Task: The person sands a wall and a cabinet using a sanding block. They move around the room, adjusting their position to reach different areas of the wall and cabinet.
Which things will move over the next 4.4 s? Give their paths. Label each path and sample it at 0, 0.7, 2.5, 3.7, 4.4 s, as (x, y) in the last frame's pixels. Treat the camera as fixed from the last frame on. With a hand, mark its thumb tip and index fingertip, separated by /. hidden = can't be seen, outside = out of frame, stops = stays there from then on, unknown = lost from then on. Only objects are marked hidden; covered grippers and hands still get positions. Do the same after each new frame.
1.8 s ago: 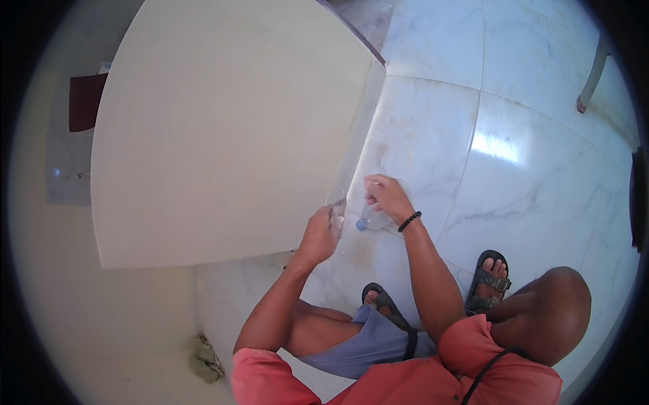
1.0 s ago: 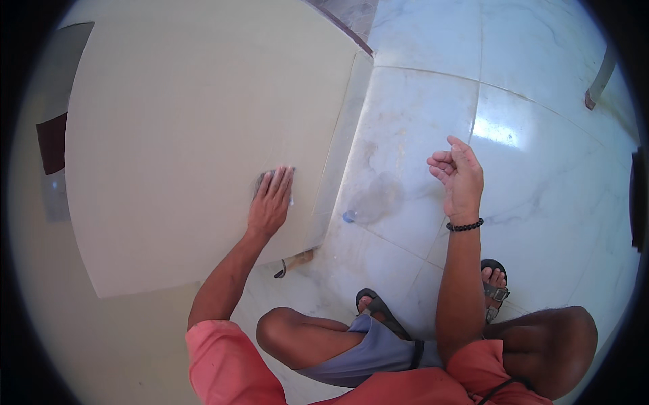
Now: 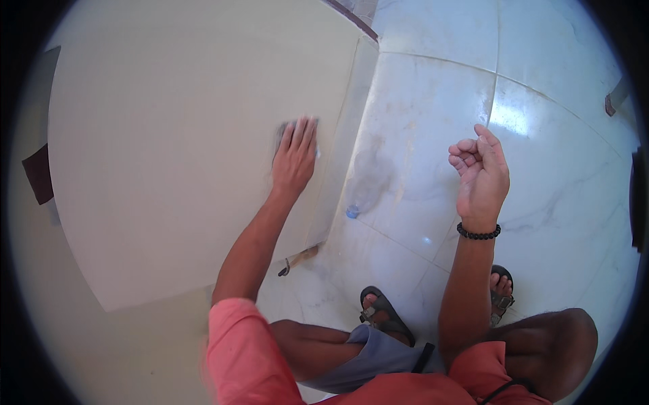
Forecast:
sandpaper sheet with printed backing: (296, 142) (283, 198) (299, 190) (292, 170) (286, 104)
left hand: (308, 155)/(313, 131) (292, 206)/(296, 182) (311, 197)/(313, 175) (301, 173)/(304, 150) (298, 121)/(302, 91)
right hand: (483, 141)/(474, 129) (468, 154)/(459, 142) (464, 156)/(455, 144) (466, 154)/(459, 142) (469, 154)/(461, 142)

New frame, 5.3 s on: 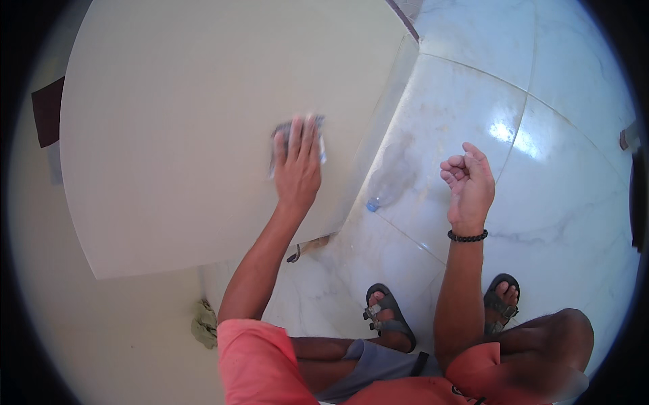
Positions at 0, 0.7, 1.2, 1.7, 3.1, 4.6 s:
sandpaper sheet with printed backing: (298, 143) (302, 122) (301, 127) (285, 161) (283, 174) (273, 194)
left hand: (306, 156)/(313, 127) (311, 139)/(315, 111) (308, 146)/(313, 119) (288, 181)/(295, 156) (291, 185)/(292, 158) (285, 194)/(288, 170)
right hand: (469, 156)/(461, 146) (463, 155)/(455, 143) (452, 158)/(444, 147) (448, 157)/(441, 147) (435, 159)/(428, 149) (447, 154)/(439, 144)

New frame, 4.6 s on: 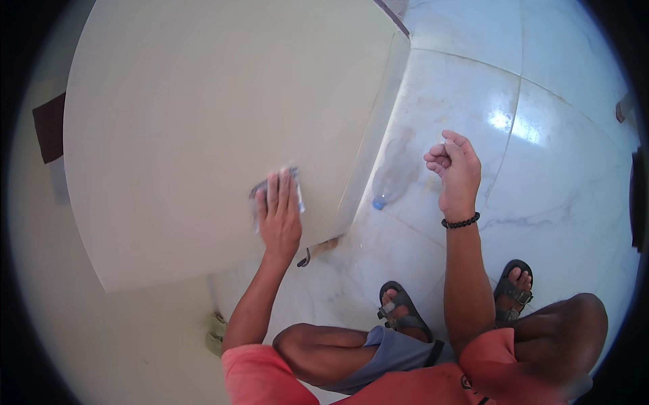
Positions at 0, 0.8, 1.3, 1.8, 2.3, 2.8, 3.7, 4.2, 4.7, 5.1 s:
sandpaper sheet with printed backing: (278, 197) (331, 117) (284, 272) (333, 244) (340, 161) (337, 178) (317, 188) (311, 198) (327, 161) (296, 198)
left hand: (290, 197)/(291, 172) (342, 129)/(341, 104) (293, 279)/(298, 263) (323, 241)/(322, 231) (351, 273)/(342, 260) (344, 289)/(336, 275) (350, 279)/(346, 267) (356, 277)/(353, 265) stops
right hand: (450, 144)/(442, 135) (431, 155)/(423, 146) (431, 154)/(423, 146) (335, 243)/(332, 237) (333, 171)/(339, 162) (333, 184)/(337, 167) (314, 188)/(316, 176) (314, 204)/(305, 183) (321, 181)/(319, 157) (302, 205)/(292, 183)

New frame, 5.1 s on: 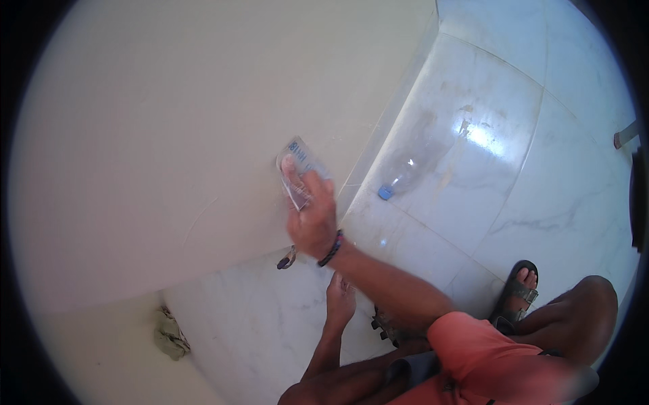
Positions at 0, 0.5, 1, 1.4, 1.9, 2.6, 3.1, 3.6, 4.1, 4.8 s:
sandpaper sheet with printed backing: (302, 171) (312, 174) (353, 131) (305, 191) (332, 148) (331, 139) (308, 164) (294, 184) (369, 108) (345, 110)
left hand: (353, 280)/(349, 265) (357, 282)/(350, 269) (360, 286)/(355, 275) (313, 298)/(299, 291) (287, 317)/(275, 324) (307, 327)/(295, 331) stops
right hand: (307, 181)/(303, 147) (309, 193)/(294, 165) (323, 182)/(310, 156) (317, 188)/(308, 157) (321, 174)/(320, 138) (322, 171)/(305, 136) (310, 182)/(296, 147) (298, 194)/(283, 163) (353, 130)/(358, 108) (319, 156)/(331, 117)

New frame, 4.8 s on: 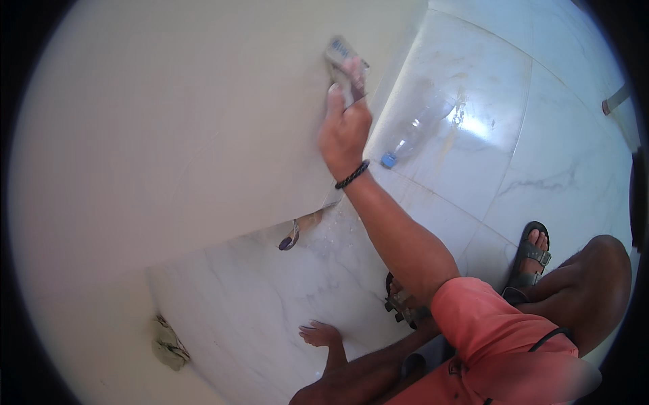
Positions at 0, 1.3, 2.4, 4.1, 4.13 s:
sandpaper sheet with printed backing: (346, 69) (287, 175) (236, 212) (281, 118) (277, 121)
right hand: (320, 118)/(332, 76) (277, 188)/(252, 173) (245, 225)/(217, 229) (278, 147)/(249, 155) (276, 151)/(247, 159)

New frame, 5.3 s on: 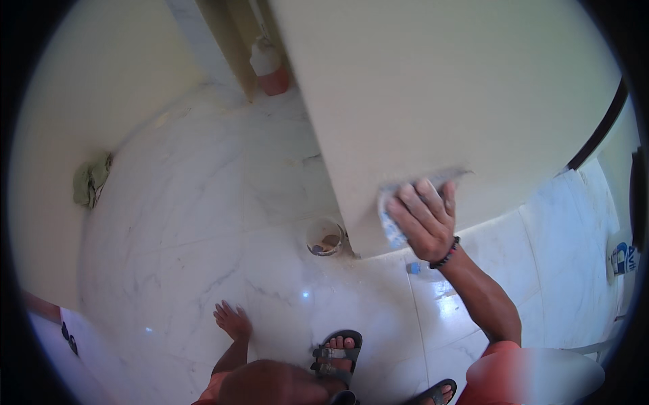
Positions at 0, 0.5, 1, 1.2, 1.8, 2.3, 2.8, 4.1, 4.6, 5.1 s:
sandpaper sheet with printed backing: (415, 205) (448, 208) (424, 235) (459, 244) (471, 238) (432, 235) (397, 226) (435, 170) (482, 168) (446, 193)
right hand: (393, 213)/(383, 196) (431, 218)/(425, 204) (413, 252)/(402, 240) (435, 256)/(437, 245) (454, 260)/(458, 244) (428, 256)/(428, 236) (402, 243)/(405, 225) (433, 191)/(449, 166) (455, 179)/(475, 160) (439, 207)/(445, 180)

